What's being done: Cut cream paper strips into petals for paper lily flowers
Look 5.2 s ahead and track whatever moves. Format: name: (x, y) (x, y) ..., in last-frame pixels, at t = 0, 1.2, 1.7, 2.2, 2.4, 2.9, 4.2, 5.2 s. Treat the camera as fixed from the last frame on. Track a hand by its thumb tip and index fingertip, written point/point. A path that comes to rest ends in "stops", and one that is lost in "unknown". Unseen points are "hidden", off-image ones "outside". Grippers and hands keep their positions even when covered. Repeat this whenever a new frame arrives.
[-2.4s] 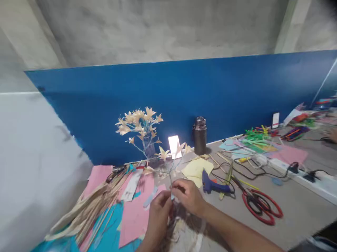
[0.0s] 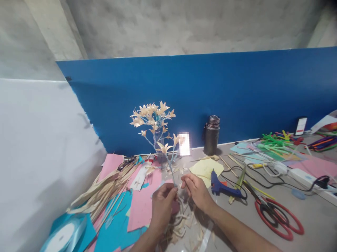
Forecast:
cream paper lily sprig with blue-wrapped stem: (168, 160) (162, 160) (161, 159) (162, 160) (161, 161) (160, 161) (158, 158) (173, 161)
right hand: (185, 176)/(181, 181) (183, 181)/(181, 184) (181, 180)/(179, 183) (180, 184)/(179, 190) (181, 183)/(178, 188) (177, 191)/(175, 192) (177, 189)/(175, 196) (180, 187)/(179, 187)

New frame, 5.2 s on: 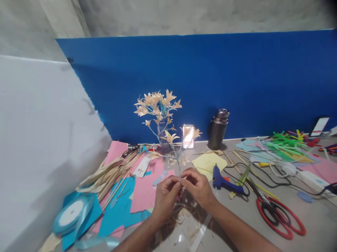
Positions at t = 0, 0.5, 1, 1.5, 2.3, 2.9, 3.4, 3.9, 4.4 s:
cream paper lily sprig with blue-wrapped stem: (177, 154) (190, 148) (193, 151) (182, 160) (180, 167) (160, 152) (163, 149) (161, 146) (165, 155)
left hand: (183, 182)/(183, 186) (183, 182)/(183, 181) (185, 184)/(187, 186) (180, 180)/(178, 176) (179, 181)/(180, 184) (173, 173)/(171, 176) (178, 178)/(175, 176) (168, 171)/(171, 176) (174, 175)/(175, 181)
right hand: (182, 180)/(181, 179) (186, 170)/(188, 175) (190, 166)/(189, 170) (183, 176)/(182, 181) (180, 183)/(178, 185) (180, 184)/(177, 185) (180, 184)/(176, 186) (178, 185)/(176, 187) (178, 185)/(176, 189)

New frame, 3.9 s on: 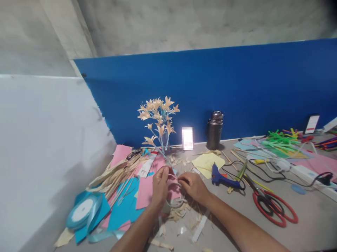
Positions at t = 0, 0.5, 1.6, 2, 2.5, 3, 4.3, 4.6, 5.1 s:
cream paper lily sprig with blue-wrapped stem: (162, 146) (166, 154) (173, 150) (165, 153) (167, 151) (160, 141) (164, 143) (167, 145) (168, 144)
right hand: (179, 181)/(177, 183) (178, 181)/(177, 185) (180, 177)/(180, 183) (179, 182)/(178, 186) (178, 185)/(178, 190) (180, 183)/(178, 188) (181, 185)/(179, 191) stops

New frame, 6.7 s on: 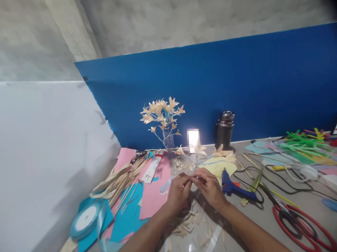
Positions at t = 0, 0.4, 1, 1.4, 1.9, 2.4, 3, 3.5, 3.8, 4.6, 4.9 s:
cream paper lily sprig with blue-wrapped stem: (197, 161) (203, 155) (200, 155) (199, 154) (199, 156) (188, 170) (192, 159) (192, 156) (191, 159) (195, 160) (201, 160)
smaller cream paper lily sprig with blue stem: (163, 137) (163, 137) (167, 137) (170, 142) (169, 142) (177, 147) (171, 152) (173, 154) (175, 155) (170, 160) (171, 158)
left hand: (192, 180)/(196, 183) (170, 156)/(169, 154) (174, 150)/(174, 153) (178, 155)/(177, 158) (181, 160)/(183, 161) (182, 166)/(184, 167) (183, 169)/(186, 173) (186, 170)/(188, 174) (188, 174)/(188, 172) stops

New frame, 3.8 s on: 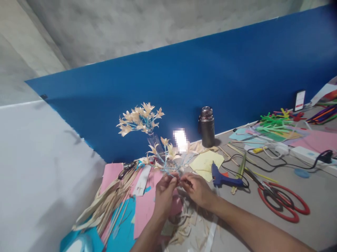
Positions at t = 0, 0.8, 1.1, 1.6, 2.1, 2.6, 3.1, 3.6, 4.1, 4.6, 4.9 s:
cream paper lily sprig with blue-wrapped stem: (178, 161) (182, 161) (188, 160) (183, 163) (188, 163) (190, 153) (185, 157) (188, 161) (187, 157) stops
smaller cream paper lily sprig with blue stem: (160, 161) (155, 168) (155, 166) (161, 163) (161, 161) (154, 160) (161, 158) (157, 167) (165, 162) stops
left hand: (176, 177)/(177, 175) (175, 177)/(177, 176) (175, 178)/(177, 176) (177, 178)/(181, 177) (177, 178)/(180, 178) (171, 174)/(173, 175) (175, 177)/(177, 176) (180, 180)/(180, 178) (181, 180)/(180, 178) stops
right hand: (179, 181)/(179, 183) (182, 181)/(182, 185) (183, 179)/(183, 185) (181, 185)/(180, 188) (184, 182)/(184, 185) (185, 176)/(187, 182) (181, 180)/(184, 187) (181, 179)/(183, 183) (196, 155)/(196, 157) (193, 158)/(195, 164) (193, 160)/(194, 160)

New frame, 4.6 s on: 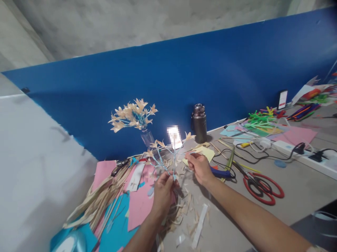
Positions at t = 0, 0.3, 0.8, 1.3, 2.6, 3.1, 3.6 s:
cream paper lily sprig with blue-wrapped stem: (177, 154) (178, 154) (176, 155) (184, 156) (176, 153) (177, 153) (181, 156)
smaller cream paper lily sprig with blue stem: (157, 158) (159, 158) (155, 157) (160, 158) (155, 158) (155, 161) (151, 167)
right hand: (185, 153)/(187, 158) (185, 155)/(186, 155) (185, 156)/(186, 156) (191, 152)/(190, 153) (176, 166)/(177, 166) (172, 172)/(173, 174) (172, 173)/(174, 177)

